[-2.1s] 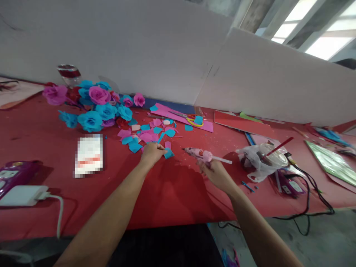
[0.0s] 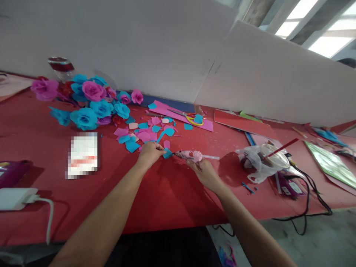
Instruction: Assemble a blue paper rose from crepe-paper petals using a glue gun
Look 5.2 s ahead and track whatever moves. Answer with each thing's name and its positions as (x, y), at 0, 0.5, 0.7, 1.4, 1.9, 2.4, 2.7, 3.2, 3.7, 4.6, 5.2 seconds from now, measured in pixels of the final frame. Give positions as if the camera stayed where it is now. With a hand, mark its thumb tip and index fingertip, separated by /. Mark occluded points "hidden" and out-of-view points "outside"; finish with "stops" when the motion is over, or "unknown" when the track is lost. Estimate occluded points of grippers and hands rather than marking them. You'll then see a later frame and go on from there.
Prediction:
pink glue gun: (192, 156) (195, 155) (187, 160) (192, 157) (186, 164) (186, 161) (188, 164) (188, 162) (195, 164) (214, 146) (214, 146)
blue paper rosebud on stem: (161, 136) (160, 136) (160, 136) (161, 137) (161, 137) (161, 137) (161, 137) (161, 137) (161, 137) (158, 132) (172, 134)
blue crepe-paper petal: (167, 154) (167, 153) (167, 153) (167, 153) (168, 153) (167, 153) (168, 153) (167, 153) (167, 154) (173, 141) (179, 136)
left hand: (165, 152)/(163, 153) (165, 153)/(164, 153) (165, 152)/(164, 153) (165, 153)/(164, 153) (165, 153)/(164, 153) (166, 153)/(165, 153) (165, 153)/(164, 153) (166, 153)/(164, 153) (166, 153)/(164, 153) (168, 141)/(165, 139) (174, 140)/(175, 146)
right hand: (188, 160)/(180, 155) (190, 159)/(183, 152) (183, 165)/(175, 157) (187, 162)/(180, 156) (181, 169)/(174, 161) (180, 167)/(174, 159) (182, 169)/(176, 161) (182, 167)/(176, 159) (190, 168)/(183, 161) (174, 137)/(171, 139) (185, 134)/(182, 135)

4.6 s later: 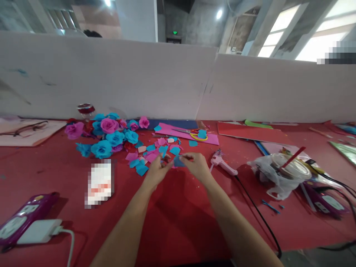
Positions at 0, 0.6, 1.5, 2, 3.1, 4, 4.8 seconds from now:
blue paper rosebud on stem: (164, 154) (177, 155) (180, 157) (180, 157) (182, 158) (182, 160) (182, 164)
blue crepe-paper petal: (179, 161) (184, 156) (184, 159) (183, 159) (183, 158) (184, 160) (184, 164)
left hand: (174, 162)/(172, 160) (179, 161)/(181, 166) (181, 163)/(185, 168) (181, 163)/(184, 171) (181, 164)/(182, 168) (175, 161)/(178, 161) (179, 168)/(179, 168)
right hand: (180, 157)/(177, 159) (189, 153)/(186, 154) (188, 154)/(185, 155) (188, 154)/(184, 157) (184, 162)/(184, 153) (185, 160)/(186, 150) (182, 165)/(182, 150)

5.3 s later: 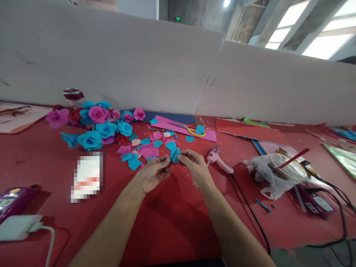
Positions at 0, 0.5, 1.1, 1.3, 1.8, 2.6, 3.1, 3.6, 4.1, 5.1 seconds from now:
blue paper rosebud on stem: (174, 154) (173, 152) (173, 152) (174, 152) (176, 152) (176, 151) (179, 151) (179, 151) (171, 147) (170, 148)
blue crepe-paper petal: (175, 155) (174, 153) (174, 152) (175, 152) (176, 152) (176, 151) (179, 151) (179, 151) (171, 147) (170, 148)
right hand: (178, 156)/(177, 156) (178, 156)/(175, 159) (177, 157)/(174, 158) (176, 157)/(174, 158) (180, 161)/(175, 160) (175, 159)/(178, 157) (175, 159)/(179, 158) (174, 158)/(176, 158) (174, 157)/(174, 154) (170, 161)/(169, 163)

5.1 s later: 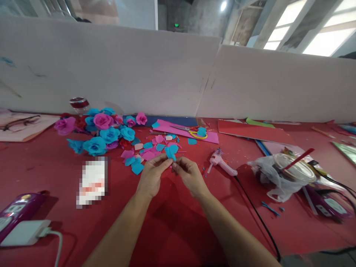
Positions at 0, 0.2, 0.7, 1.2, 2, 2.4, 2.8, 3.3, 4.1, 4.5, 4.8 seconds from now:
blue paper rosebud on stem: (171, 152) (171, 153) (169, 156) (165, 158) (168, 161) (173, 154) (170, 158) (164, 155) (158, 153) (162, 153) (161, 152)
left hand: (173, 161)/(174, 159) (173, 161)/(173, 161) (174, 162)/(175, 161) (173, 164)/(171, 161) (176, 166)/(175, 165) (170, 158)/(175, 156) (174, 165)/(173, 162) (172, 162)/(170, 161) (166, 158)/(165, 158) (170, 160)/(169, 158) (170, 160)/(169, 157)

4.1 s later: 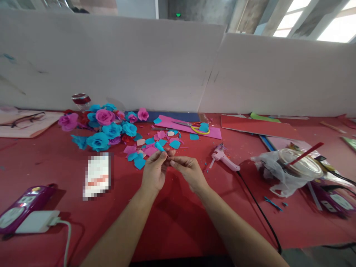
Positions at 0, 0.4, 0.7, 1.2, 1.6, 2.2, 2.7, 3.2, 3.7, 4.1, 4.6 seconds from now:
blue paper rosebud on stem: (160, 148) (163, 148) (163, 147) (165, 145) (163, 147) (163, 147) (165, 147) (165, 147) (169, 148) (172, 154) (111, 141)
left hand: (168, 153)/(167, 153) (172, 155)/(171, 153) (172, 155)/(171, 152) (165, 149)/(165, 151) (170, 154)/(167, 150) (171, 155)/(166, 153) (168, 151)/(168, 147) (172, 156)/(170, 150) (174, 156)/(172, 152) (176, 159)/(176, 155) (121, 141)/(121, 145)
right hand: (171, 163)/(168, 159) (172, 161)/(167, 162) (173, 160)/(171, 166) (174, 159)/(171, 160) (172, 161)/(171, 167) (171, 164)/(166, 164) (173, 161)/(169, 160) stops

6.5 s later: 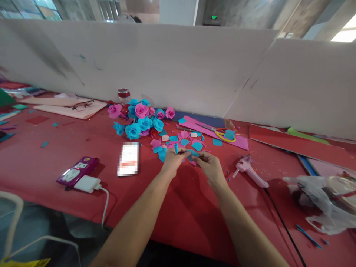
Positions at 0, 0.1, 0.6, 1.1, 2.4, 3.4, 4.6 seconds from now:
blue paper rosebud on stem: (176, 148) (176, 148) (175, 148) (167, 146) (180, 151) hidden (176, 146)
blue crepe-paper petal: (192, 154) (192, 153) (192, 153) (186, 149) (185, 164) stops
blue crepe-paper petal: hidden hidden hidden hidden hidden (179, 138) (192, 152)
left hand: (192, 152)/(191, 154) (191, 152)/(190, 153) (191, 152)/(190, 154) (185, 148)/(183, 149) (183, 161)/(183, 159) unknown
right hand: (193, 156)/(193, 157) (192, 156)/(193, 158) (192, 155)/(193, 159) (202, 149)/(202, 158) (185, 141)/(185, 140) (181, 137)/(180, 142) (199, 154)/(196, 156)

